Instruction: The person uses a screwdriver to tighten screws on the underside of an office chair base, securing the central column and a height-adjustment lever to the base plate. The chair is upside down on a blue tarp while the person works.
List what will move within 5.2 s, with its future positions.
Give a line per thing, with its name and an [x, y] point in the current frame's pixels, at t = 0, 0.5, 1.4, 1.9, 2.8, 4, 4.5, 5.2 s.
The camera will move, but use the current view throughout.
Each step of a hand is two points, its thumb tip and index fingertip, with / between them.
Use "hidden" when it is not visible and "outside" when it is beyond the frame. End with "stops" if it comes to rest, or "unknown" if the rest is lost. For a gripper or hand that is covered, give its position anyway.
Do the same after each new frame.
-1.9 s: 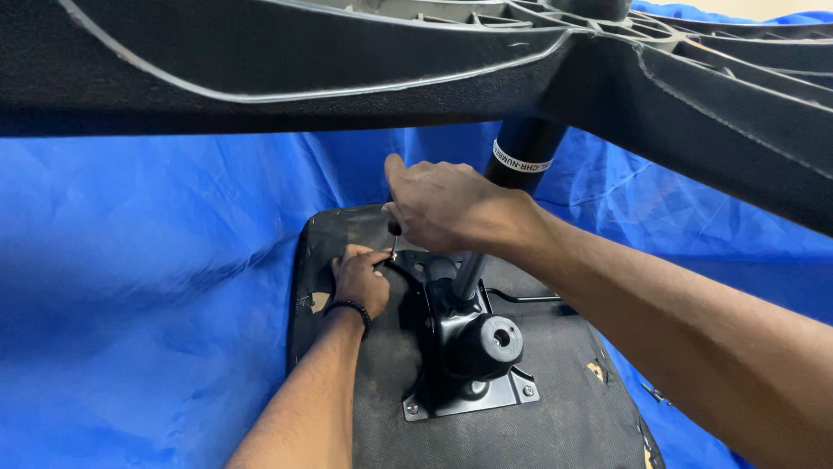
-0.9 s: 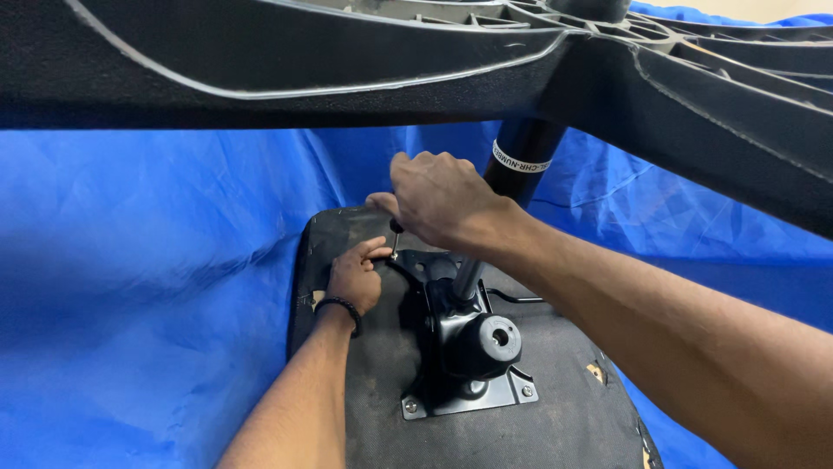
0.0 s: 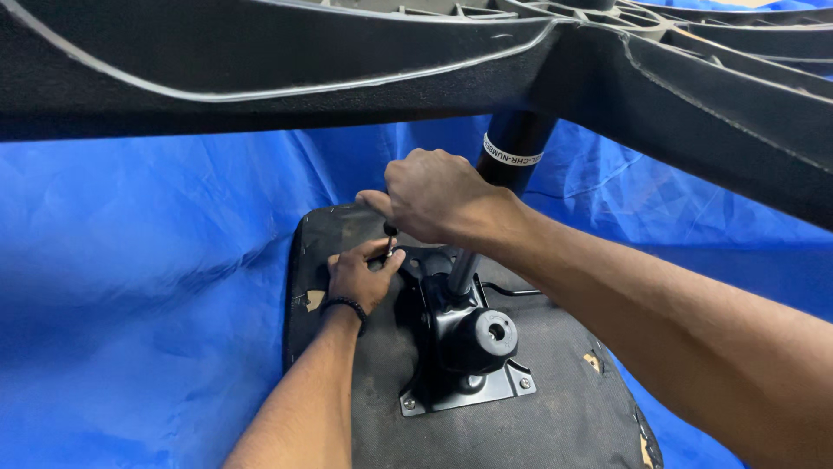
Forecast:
black-handled screwdriver: [391, 225] [388, 214] [385, 202] [397, 215] [397, 210] [399, 197] [402, 205] [404, 204]
left hand: [403, 254]/[393, 241] [392, 245]/[384, 243] [384, 246]/[395, 246] [395, 248]/[402, 235] [405, 243]/[391, 213] [411, 219]/[410, 203] [427, 222]/[407, 204] [425, 211]/[412, 199]
right hand: [359, 198]/[413, 222] [389, 208]/[389, 180] [396, 191]/[393, 175] [365, 181]/[428, 200] [362, 180]/[428, 197] [394, 195]/[409, 173] [401, 178]/[433, 185] [398, 188]/[432, 189]

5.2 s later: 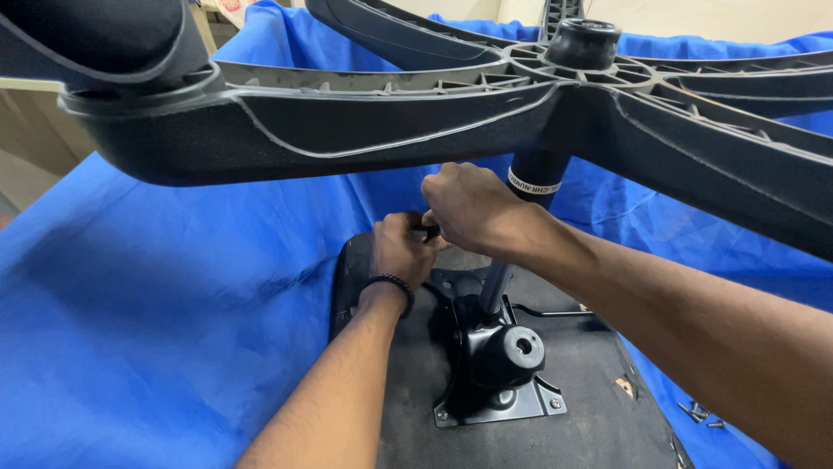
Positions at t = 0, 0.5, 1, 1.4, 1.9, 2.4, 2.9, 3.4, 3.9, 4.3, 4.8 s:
left hand: [447, 238]/[436, 228] [443, 240]/[438, 227] [427, 239]/[428, 225] [424, 247]/[423, 235] [448, 234]/[439, 228] [448, 242]/[443, 241] [444, 252]/[439, 247] [441, 253]/[435, 251] [451, 246]/[433, 234] [443, 269]/[437, 249] [426, 295]/[423, 275]
right hand: [423, 219]/[452, 219] [419, 218]/[446, 216] [423, 226]/[443, 212] [422, 233]/[419, 208] [425, 225]/[447, 217] [437, 224]/[450, 209] [411, 228]/[455, 228] [428, 233]/[441, 203] [416, 225]/[453, 220] [410, 228]/[456, 226] [431, 238]/[462, 240]

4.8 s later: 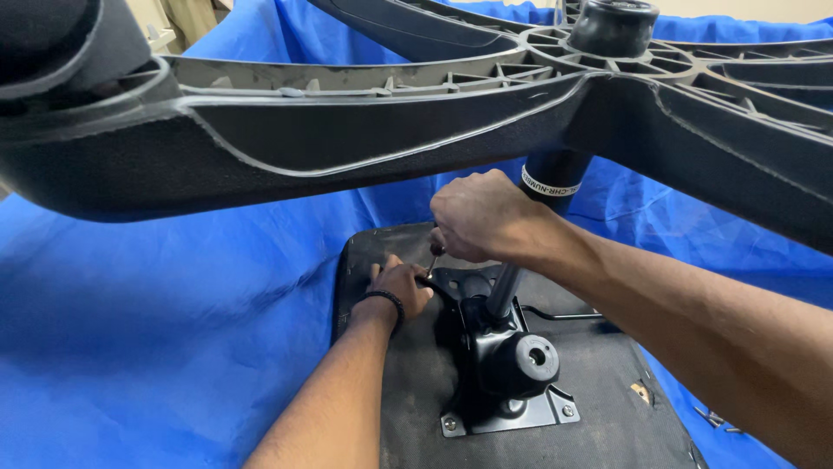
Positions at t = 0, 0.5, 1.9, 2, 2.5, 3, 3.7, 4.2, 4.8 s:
black-handled screwdriver: [436, 244] [440, 248] [439, 248] [440, 248] [436, 248] [437, 258] hidden hidden [437, 264]
right hand: [438, 238]/[470, 240] [431, 232]/[468, 233] [439, 245]/[455, 233] [441, 246]/[452, 230] [448, 247]/[452, 243] [431, 253]/[454, 245] [441, 256]/[454, 253] [442, 257]/[454, 251] [442, 252]/[452, 244]

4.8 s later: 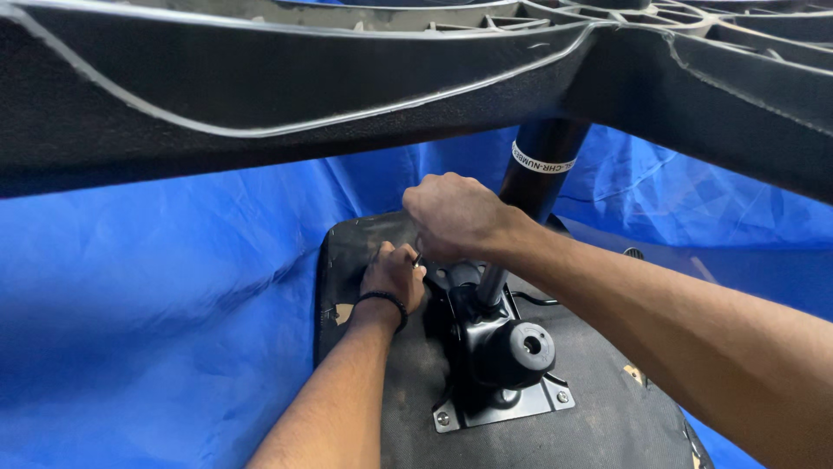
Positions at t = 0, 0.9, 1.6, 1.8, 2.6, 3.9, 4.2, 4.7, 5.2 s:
black-handled screwdriver: [420, 250] [416, 245] [413, 249] [415, 246] [417, 244] [582, 349] [610, 369] [613, 382] [597, 388]
left hand: [422, 272]/[415, 262] [425, 267]/[414, 261] [421, 269]/[410, 264] [422, 266]/[414, 264] [426, 258]/[418, 259] [424, 417]/[439, 378] [448, 412]/[445, 404] [438, 407]/[429, 389] [476, 420]/[439, 356]
right hand: [425, 237]/[436, 228] [424, 234]/[433, 216] [429, 238]/[440, 227] [434, 233]/[440, 228] [422, 229]/[438, 219] [603, 360]/[588, 332] [632, 378]/[610, 350] [633, 395]/[613, 370] [616, 407]/[603, 376]

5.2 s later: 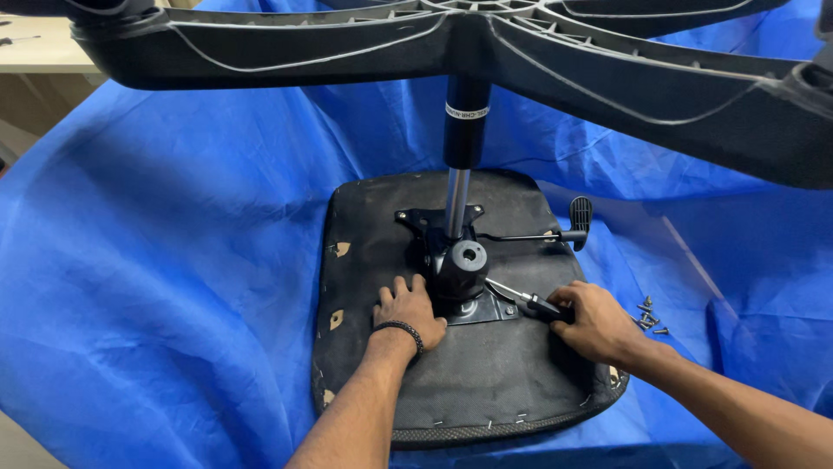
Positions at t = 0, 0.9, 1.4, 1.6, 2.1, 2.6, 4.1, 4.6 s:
black-handled screwdriver: [536, 305] [561, 310] [560, 318] [554, 336] [523, 338] [517, 324] [538, 292] [543, 321]
small metal screw: hidden hidden hidden hidden [587, 295] [572, 297] [565, 299] [561, 301]
left hand: [440, 327]/[418, 282] [518, 324]/[503, 340] [545, 336]/[546, 306] [536, 340]/[540, 310] [523, 328]/[528, 314] [531, 340]/[526, 328] [550, 342]/[565, 309] [553, 307]/[558, 301]
right hand: [558, 326]/[553, 305] [664, 330]/[650, 312] [649, 334]/[634, 314] [649, 330]/[637, 317] [592, 296]/[587, 287] [580, 299]/[576, 290] [568, 293]/[572, 299] [566, 299]/[575, 304]

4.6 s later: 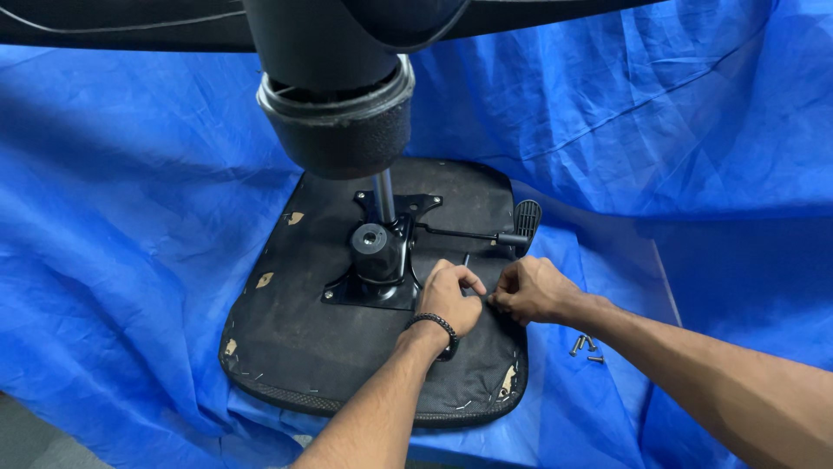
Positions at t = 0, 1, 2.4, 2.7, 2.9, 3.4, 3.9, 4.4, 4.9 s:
black-handled screwdriver: [456, 313] [515, 300] [550, 243] [546, 241] [543, 240] [534, 235] [532, 239] [529, 241] [544, 247]
left hand: [470, 301]/[478, 296] [500, 263]/[502, 242] [493, 298]/[492, 291] [493, 300]/[493, 292] [494, 299]/[494, 290] [493, 300]/[496, 291] [494, 300]/[499, 287] [482, 292]/[498, 275] [542, 279]/[538, 266]
right hand: [492, 297]/[503, 305] [514, 327]/[505, 267] [541, 239]/[558, 235] [539, 236]/[556, 231] [537, 235]/[555, 227] [525, 233]/[536, 210] [532, 237]/[535, 211] [512, 236]/[544, 227] [527, 234]/[540, 206]

